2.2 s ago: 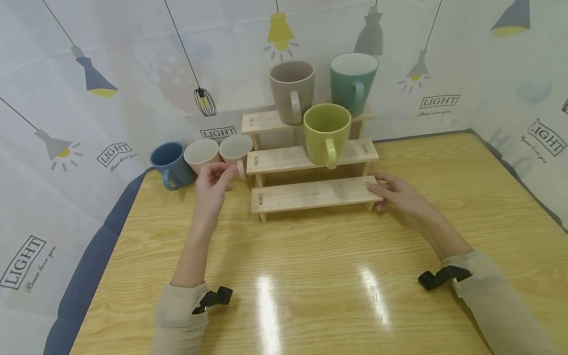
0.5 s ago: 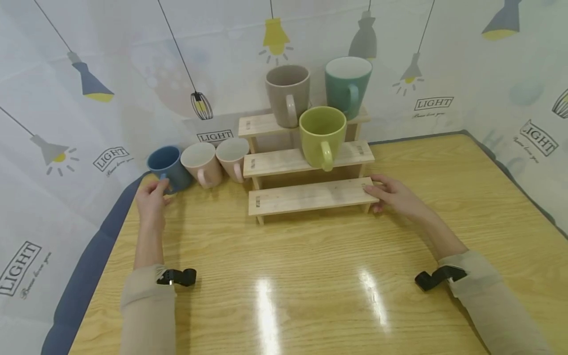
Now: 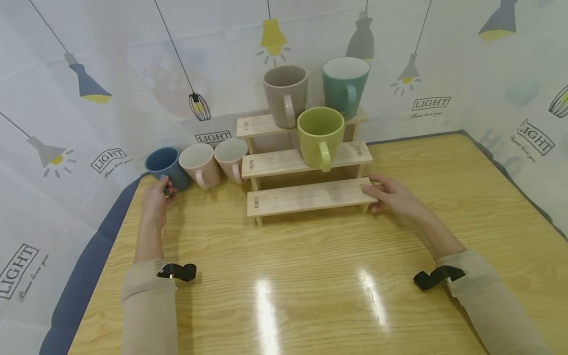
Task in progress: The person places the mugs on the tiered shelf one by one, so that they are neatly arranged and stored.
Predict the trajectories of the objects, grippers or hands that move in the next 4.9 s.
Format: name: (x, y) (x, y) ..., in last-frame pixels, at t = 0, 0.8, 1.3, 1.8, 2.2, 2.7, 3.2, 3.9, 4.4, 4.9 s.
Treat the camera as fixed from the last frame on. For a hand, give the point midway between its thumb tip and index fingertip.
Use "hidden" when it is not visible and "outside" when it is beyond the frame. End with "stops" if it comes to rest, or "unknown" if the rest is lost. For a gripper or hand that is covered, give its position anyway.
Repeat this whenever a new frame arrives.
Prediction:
blue mug: (168, 168) (165, 171) (147, 154) (152, 138) (177, 134) (207, 136) (231, 139) (256, 143) stops
left hand: (177, 180) (167, 184) (151, 171) (157, 160) (178, 160) (206, 161) (230, 164) (259, 166) (268, 165) (272, 165)

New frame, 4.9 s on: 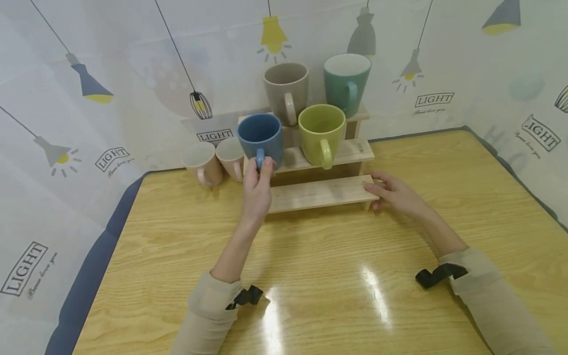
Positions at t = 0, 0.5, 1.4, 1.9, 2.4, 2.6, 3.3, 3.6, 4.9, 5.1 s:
pale pink mug: (203, 163) (203, 163) (203, 163) (203, 163) (203, 163) (203, 163) (203, 162) (203, 162) (182, 147) (177, 140)
left hand: (273, 163) (269, 165) (210, 162) (195, 173) (202, 175) (206, 176) (213, 173) (213, 172) (189, 162) (186, 159)

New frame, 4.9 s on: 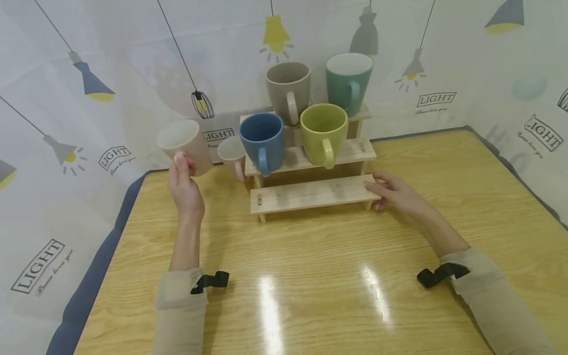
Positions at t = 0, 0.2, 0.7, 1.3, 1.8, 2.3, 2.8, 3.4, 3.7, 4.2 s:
pale pink mug: (185, 146) (180, 139) (177, 127) (217, 117) (272, 132) (292, 151) (301, 168) (298, 179) stops
left hand: (191, 161) (187, 158) (184, 154) (218, 155) (273, 169) (295, 184) (305, 195) stops

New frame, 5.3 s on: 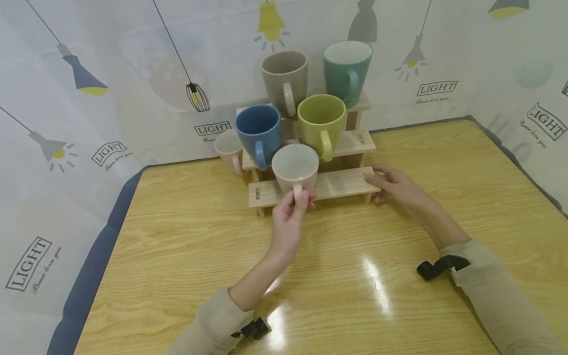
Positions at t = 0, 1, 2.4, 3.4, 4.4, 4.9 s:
left hand: (310, 195) (304, 196) (239, 189) (236, 167) (243, 163) (237, 167)

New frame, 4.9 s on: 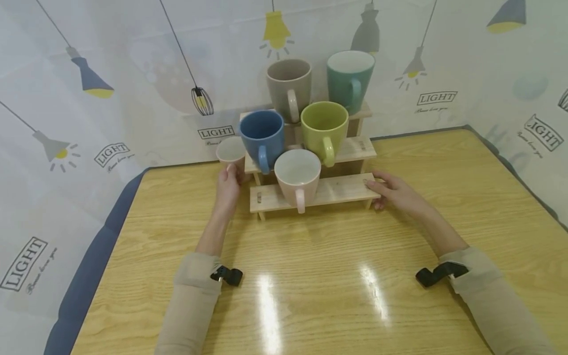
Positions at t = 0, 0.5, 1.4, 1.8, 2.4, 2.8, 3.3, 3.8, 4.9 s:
pale pink mug: (232, 155) (219, 152) (193, 126) (197, 115) (255, 103) (314, 109) (377, 139) (381, 168) (362, 170)
left hand: (239, 170) (225, 165) (197, 150) (197, 145) (247, 145) (302, 147) (365, 171) (378, 190) (369, 188)

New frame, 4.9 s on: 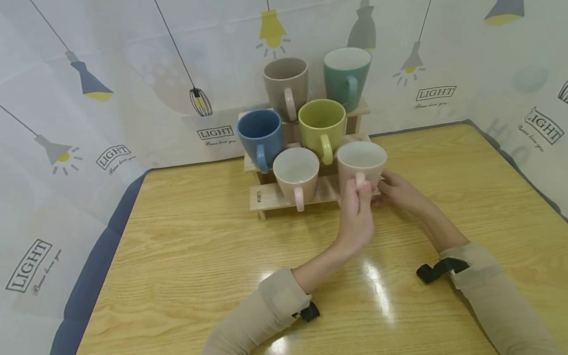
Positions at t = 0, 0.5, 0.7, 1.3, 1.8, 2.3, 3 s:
left hand: (368, 185) (376, 188) (380, 192) (378, 191) (373, 194) (358, 189) unknown

